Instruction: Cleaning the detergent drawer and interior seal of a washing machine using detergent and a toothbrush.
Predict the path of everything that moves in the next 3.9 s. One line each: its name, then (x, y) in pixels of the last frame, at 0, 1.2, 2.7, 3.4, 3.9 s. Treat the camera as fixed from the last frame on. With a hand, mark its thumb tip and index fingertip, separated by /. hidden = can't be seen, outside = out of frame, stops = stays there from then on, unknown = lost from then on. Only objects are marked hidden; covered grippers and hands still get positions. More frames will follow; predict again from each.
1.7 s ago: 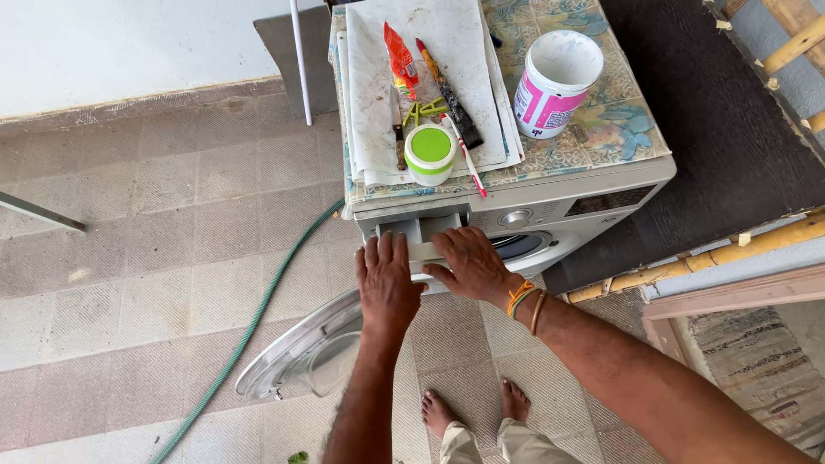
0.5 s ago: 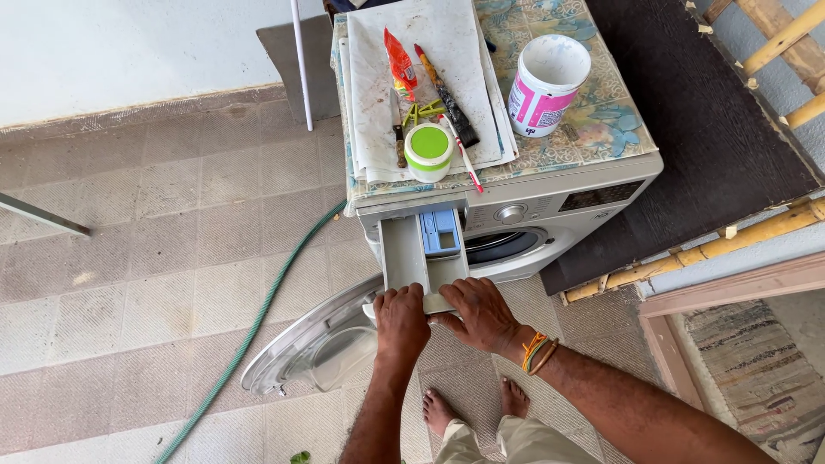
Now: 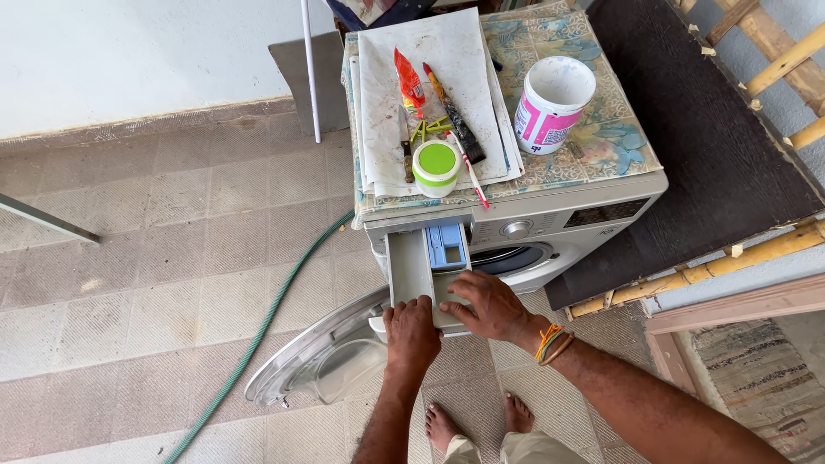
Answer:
grey detergent drawer: (427, 277) (431, 278) (431, 278) (432, 281) (430, 296)
left hand: (437, 334)/(428, 314) (443, 335)/(432, 315) (438, 335)/(432, 317) (443, 338)/(436, 317) (439, 368)/(438, 347)
right hand: (443, 310)/(452, 293) (449, 263)/(431, 237) (443, 262)/(432, 237) (444, 266)/(433, 240) (447, 290)/(432, 260)

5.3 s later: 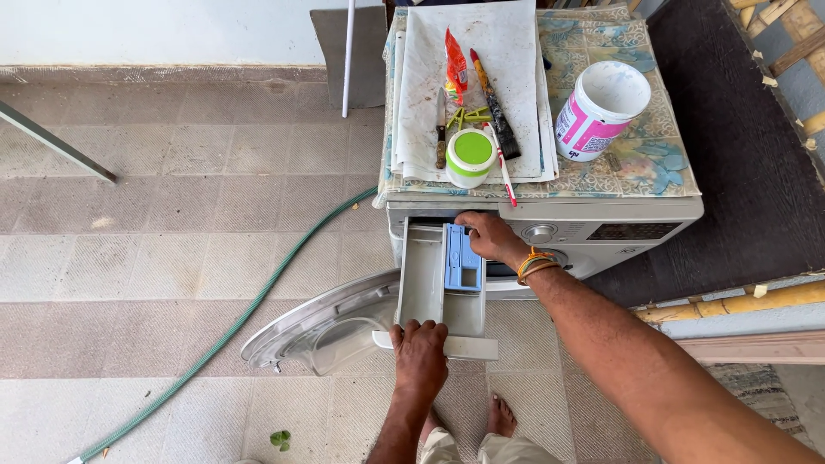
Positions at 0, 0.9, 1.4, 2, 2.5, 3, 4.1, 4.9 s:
grey detergent drawer: (441, 289) (440, 293) (435, 309) (421, 350) (416, 455) outside outside outside
blue plastic drawer insert: (464, 258) (466, 262) (468, 267) (469, 293) (439, 354) outside outside outside
left hand: (439, 359)/(443, 339) (436, 357)/(445, 344) (432, 369)/(444, 357) (425, 404)/(438, 391) outside/(434, 460) outside outside outside
right hand: (474, 233)/(457, 222) (461, 231)/(460, 223) (463, 236)/(461, 228) (474, 250)/(468, 246) (455, 313)/(442, 306) (446, 441)/(426, 431) outside outside

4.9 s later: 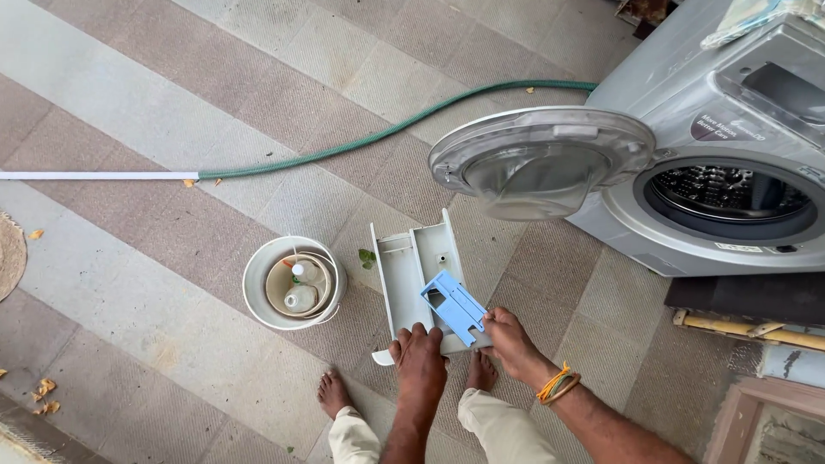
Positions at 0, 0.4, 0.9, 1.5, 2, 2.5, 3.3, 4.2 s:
grey detergent drawer: (420, 285) (402, 285) (407, 293) (410, 296) (400, 283) stops
blue plastic drawer insert: (455, 308) (439, 292) (458, 281) (442, 283) (435, 276) stops
left hand: (443, 362)/(438, 342) (418, 333)/(423, 331) (421, 326)/(423, 327) (419, 328)/(420, 329) (434, 329)/(430, 309) (573, 286)/(567, 232) (751, 314)/(730, 230) (780, 273)/(751, 223)
right hand: (485, 314)/(480, 322) (463, 303)/(458, 309) (473, 296)/(472, 295) (458, 303)/(458, 297) (484, 296)/(484, 296) (620, 252)/(608, 245) outside (784, 314)/(787, 321)

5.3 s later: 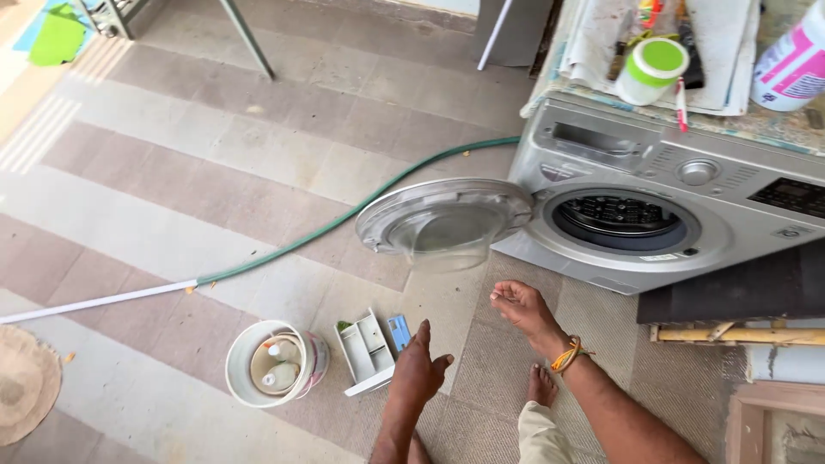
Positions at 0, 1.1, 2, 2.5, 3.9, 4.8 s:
clear bottle with colourful label: (280, 376) (280, 376) (280, 376) (280, 376) (245, 378) (357, 305)
clear bottle with white cap: (285, 351) (285, 351) (285, 351) (285, 351) (287, 330) (410, 290)
left hand: (450, 359)/(421, 322) (413, 371)/(388, 331) (279, 430)/(258, 412) (245, 419)/(229, 413) (235, 383)/(231, 375) (348, 305)/(343, 297)
right hand: (493, 297)/(491, 291) (457, 290)/(463, 280) (300, 396)/(305, 382) (247, 390)/(247, 375) (281, 322)/(286, 315) (405, 287)/(411, 281)

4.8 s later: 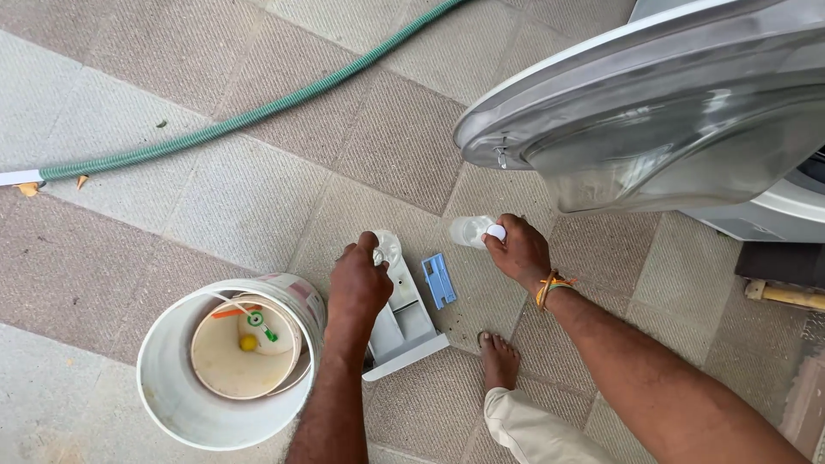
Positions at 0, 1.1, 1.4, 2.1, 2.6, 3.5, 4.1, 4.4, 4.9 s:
clear bottle with colourful label: (384, 249) (367, 246) (367, 246) (367, 246) (367, 246) (367, 246) (367, 246) (365, 245) (373, 257)
clear bottle with white cap: (474, 232) (458, 210) stops
green and white spray head with tube: (259, 322) (259, 322) (259, 322) (250, 330) (145, 433) (500, 377) (496, 380) (506, 385) (546, 374)
left hand: (385, 265)/(375, 244) (319, 320)/(304, 312) (249, 453)/(248, 440) outside/(183, 462) outside/(107, 463) (391, 321)/(363, 296) (374, 272)/(357, 233) (372, 265)/(365, 237) (389, 276)/(391, 248)
right hand: (486, 236)/(497, 226) (392, 314)/(398, 288) (247, 408)/(254, 385) (241, 361)/(230, 332) outside/(120, 457) (477, 378)/(480, 355) (469, 387)/(466, 364) (469, 390)/(473, 369) (516, 388)/(509, 360)

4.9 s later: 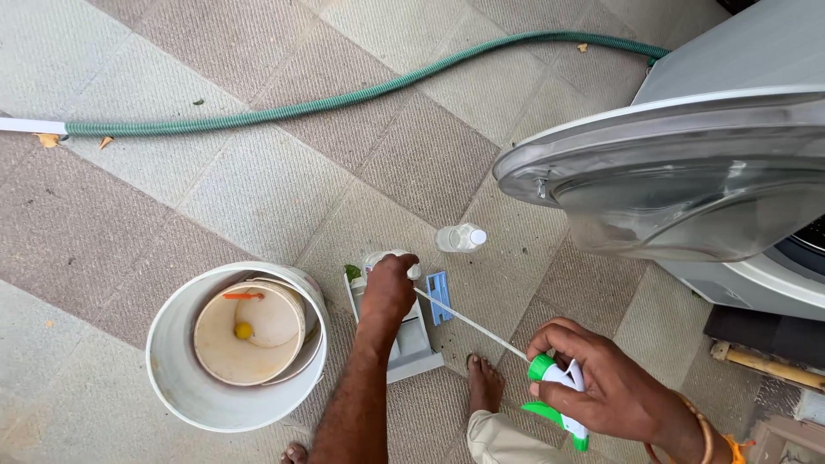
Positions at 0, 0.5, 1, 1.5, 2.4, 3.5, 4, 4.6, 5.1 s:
clear bottle with colourful label: (389, 264) (488, 270) (566, 321) (674, 372) (760, 377) outside hidden hidden hidden
green and white spray head with tube: (558, 387) outside outside outside outside hidden hidden hidden hidden
left hand: (410, 282)/(415, 257) (532, 306)/(539, 271) (660, 404)/(673, 358) outside outside unknown
right hand: (536, 393)/(530, 368) outside outside outside outside unknown

